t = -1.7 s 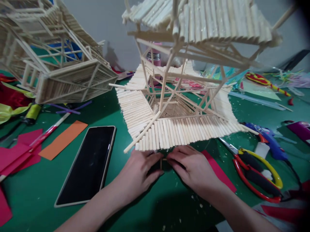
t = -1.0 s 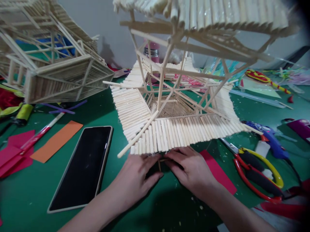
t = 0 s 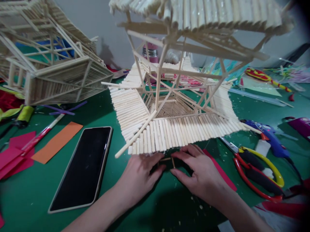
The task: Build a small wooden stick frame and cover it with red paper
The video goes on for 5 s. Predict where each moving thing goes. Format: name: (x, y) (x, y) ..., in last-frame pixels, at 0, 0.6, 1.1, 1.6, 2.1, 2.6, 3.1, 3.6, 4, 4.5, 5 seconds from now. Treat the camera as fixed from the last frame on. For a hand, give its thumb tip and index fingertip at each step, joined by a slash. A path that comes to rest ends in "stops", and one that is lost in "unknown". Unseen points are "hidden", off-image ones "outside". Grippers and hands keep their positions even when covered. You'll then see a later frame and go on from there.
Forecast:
short wooden stick: hidden hidden hidden (187, 161) (172, 166) (164, 169) (166, 166) stops
left hand: (163, 165)/(166, 157) (157, 171)/(161, 156) (158, 172)/(161, 157) (158, 172)/(161, 157) (158, 172)/(160, 157) (158, 173)/(160, 157) (159, 174)/(162, 156) (159, 173)/(164, 162) (158, 172)/(162, 161) (155, 170)/(161, 156) (156, 170)/(162, 156)
right hand: (175, 169)/(171, 156) (175, 169)/(172, 156) (174, 169)/(171, 156) (191, 165)/(192, 165) (179, 166)/(178, 168) (169, 169)/(171, 172) (178, 167)/(174, 160) (174, 168)/(168, 165) (171, 166)/(168, 168) (179, 168)/(175, 155) (178, 168)/(174, 158)

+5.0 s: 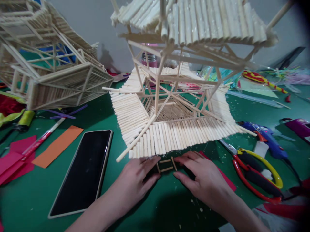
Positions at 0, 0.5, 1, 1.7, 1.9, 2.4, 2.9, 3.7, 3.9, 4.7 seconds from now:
left hand: (156, 173)/(162, 159) (157, 173)/(165, 160) (158, 173)/(168, 162) (158, 174)/(168, 165) (158, 173)/(168, 164) (158, 174)/(167, 164) (158, 174)/(166, 163) (158, 174)/(167, 163) (158, 174)/(167, 163) (157, 175)/(167, 159)
right hand: (178, 170)/(174, 160) (178, 171)/(173, 164) (177, 170)/(172, 162) (176, 172)/(173, 162) (175, 171)/(171, 167) (174, 171)/(171, 172) (179, 173)/(177, 168) stops

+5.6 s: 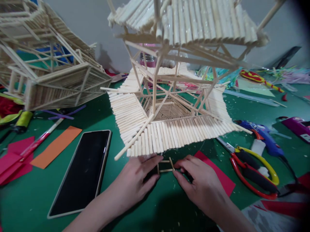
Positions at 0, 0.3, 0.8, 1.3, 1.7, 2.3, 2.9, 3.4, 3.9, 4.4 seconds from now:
left hand: (156, 173)/(163, 158) (155, 174)/(164, 160) (157, 175)/(163, 158) (161, 171)/(165, 164) (160, 176)/(163, 170) (159, 174)/(163, 170) (158, 174)/(164, 169) (158, 175)/(162, 162) (158, 175)/(160, 159) (158, 175)/(161, 158)
right hand: (176, 171)/(175, 171) (176, 171)/(176, 171) (178, 173)/(176, 167) (177, 163)/(172, 163) (169, 162)/(166, 164) (169, 162)/(167, 165) (168, 161)/(167, 164) (177, 163)/(171, 164) (170, 170)/(169, 173) (178, 170)/(174, 169)

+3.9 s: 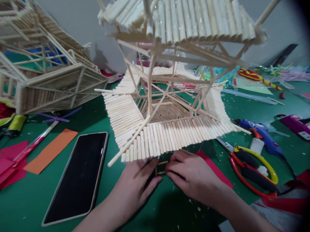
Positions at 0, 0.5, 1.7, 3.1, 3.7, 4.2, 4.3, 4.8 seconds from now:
right hand: (169, 172)/(168, 175) (177, 172)/(173, 171) (175, 173)/(169, 172) (175, 174)/(174, 175) (176, 172)/(170, 164) (175, 171)/(170, 164) (175, 172)/(170, 165) (174, 174)/(170, 166)

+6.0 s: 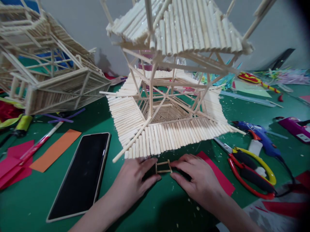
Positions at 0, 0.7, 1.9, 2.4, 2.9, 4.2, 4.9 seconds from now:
right hand: (174, 173)/(170, 168) (173, 175)/(166, 163) (172, 165)/(167, 167) (174, 163)/(168, 163) (175, 172)/(170, 171) (176, 173)/(173, 166) (179, 172)/(175, 169)

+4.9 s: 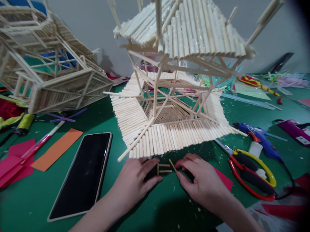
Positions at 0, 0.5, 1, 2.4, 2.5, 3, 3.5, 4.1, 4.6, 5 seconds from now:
left hand: (159, 177)/(159, 161) (159, 177)/(160, 162) (159, 177)/(159, 162) (159, 178)/(160, 162) (157, 174)/(161, 164) (154, 167)/(160, 161) (164, 170)/(167, 170) (166, 168)/(168, 174) (185, 181)/(183, 186) (181, 178)/(183, 187)
right hand: (180, 172)/(176, 169) (179, 169)/(180, 171) (174, 172)/(170, 169) (190, 165)/(185, 164) (190, 165)/(185, 164) (189, 166)/(184, 163) (190, 165)/(184, 164) (191, 165)/(185, 163) (185, 180)/(179, 179) (179, 168)/(180, 174)

